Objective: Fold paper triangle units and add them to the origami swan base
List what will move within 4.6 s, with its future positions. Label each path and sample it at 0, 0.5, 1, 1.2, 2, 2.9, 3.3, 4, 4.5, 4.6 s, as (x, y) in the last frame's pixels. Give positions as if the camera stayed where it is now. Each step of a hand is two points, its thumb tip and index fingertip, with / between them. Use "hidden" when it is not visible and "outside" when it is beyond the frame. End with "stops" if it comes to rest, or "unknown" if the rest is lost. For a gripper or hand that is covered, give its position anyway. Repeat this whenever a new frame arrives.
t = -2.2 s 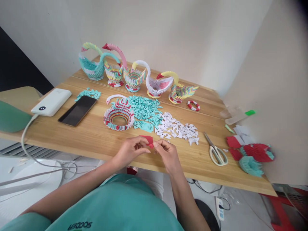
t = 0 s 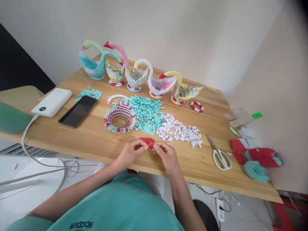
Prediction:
left hand: (149, 146)/(147, 150) (152, 148)/(148, 151) (152, 152)/(148, 156) (150, 147)/(148, 152) (151, 147)/(148, 148) (150, 146)/(153, 143) (150, 147)/(153, 143) (150, 146)/(151, 145) (149, 148)/(152, 150) (148, 148)/(151, 150)
right hand: (154, 145)/(152, 148) (154, 146)/(153, 151) (152, 149)/(152, 153) (153, 149)/(152, 154) (155, 147)/(152, 144) (154, 145)/(151, 142) stops

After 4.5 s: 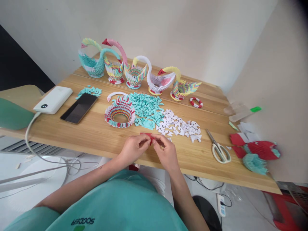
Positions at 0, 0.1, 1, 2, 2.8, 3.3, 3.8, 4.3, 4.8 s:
left hand: (149, 142)/(152, 144) (149, 142)/(152, 144) (150, 141)/(151, 142) (148, 142)/(151, 143) (148, 141)/(154, 134) (150, 139)/(153, 132) (150, 140)/(155, 133) (153, 144)/(157, 136) (152, 142)/(158, 134)
right hand: (153, 140)/(149, 136) (154, 140)/(150, 136) (153, 141)/(150, 137) (153, 141)/(150, 136) (154, 140)/(153, 135) (157, 139)/(153, 135) (155, 139)/(153, 135) (157, 144)/(152, 147) (159, 141)/(156, 143)

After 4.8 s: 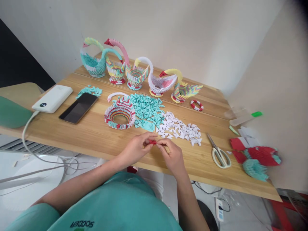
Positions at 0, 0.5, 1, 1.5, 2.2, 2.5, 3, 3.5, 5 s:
left hand: (152, 145)/(158, 137) (153, 145)/(158, 138) (152, 144)/(159, 137) (153, 145)/(159, 138) (154, 146)/(157, 142) (153, 143)/(157, 142) (152, 142)/(154, 143) (150, 141)/(151, 143) (153, 138)/(152, 143)
right hand: (158, 144)/(156, 146) (158, 145)/(156, 143) (158, 145)/(156, 143) (159, 144)/(156, 140) (160, 142)/(159, 141) (157, 144)/(157, 135) (153, 144)/(153, 138) (151, 144)/(151, 138) (156, 140)/(153, 139)

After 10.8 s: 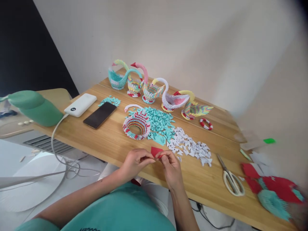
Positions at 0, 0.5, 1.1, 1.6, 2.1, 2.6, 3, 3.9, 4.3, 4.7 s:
red folded paper unit: (158, 158) (156, 157) (158, 157) (158, 156) (160, 159) (160, 160) (158, 161) (158, 158) (160, 141) (153, 132)
left hand: (157, 160)/(155, 161) (154, 157)/(155, 160) (155, 158)/(157, 161) (155, 156)/(158, 158) (157, 161)/(158, 161) (159, 158)/(159, 161) (156, 159)/(158, 161) (155, 160)/(158, 160) (128, 141)/(120, 125) (141, 138)/(131, 117)
right hand: (163, 155)/(160, 157) (158, 158)/(154, 154) (161, 158)/(156, 154) (163, 156)/(160, 154) (161, 157)/(160, 162) (162, 157)/(162, 163) (161, 157)/(161, 164) (159, 157)/(158, 163) (163, 139)/(161, 142) (155, 131)/(154, 135)

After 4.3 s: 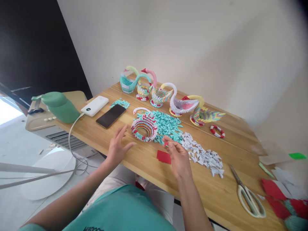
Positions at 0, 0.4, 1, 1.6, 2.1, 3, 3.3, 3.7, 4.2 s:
red folded paper unit: (166, 144) (160, 134) (170, 137) (167, 138) (165, 141) (169, 136) (162, 137) (145, 139) (144, 141)
striped origami swan base: (144, 127) (147, 127) (153, 130) (154, 130) (153, 132) (156, 131) (152, 130) (143, 128) (144, 129)
left hand: (135, 142)/(129, 126) (148, 140)/(138, 119) (155, 142)/(147, 118) (157, 144)/(149, 118) (156, 146)/(150, 119) (160, 141)/(153, 117) (157, 141)/(149, 117) (144, 143)/(137, 121) (142, 143)/(142, 138)
right hand: (169, 142)/(167, 145) (162, 134)/(161, 137) (175, 136)/(171, 138) (171, 137)/(168, 140) (168, 139)/(166, 142) (170, 134)/(169, 137) (164, 134)/(163, 138) (144, 140)/(143, 138) (143, 142)/(142, 140)

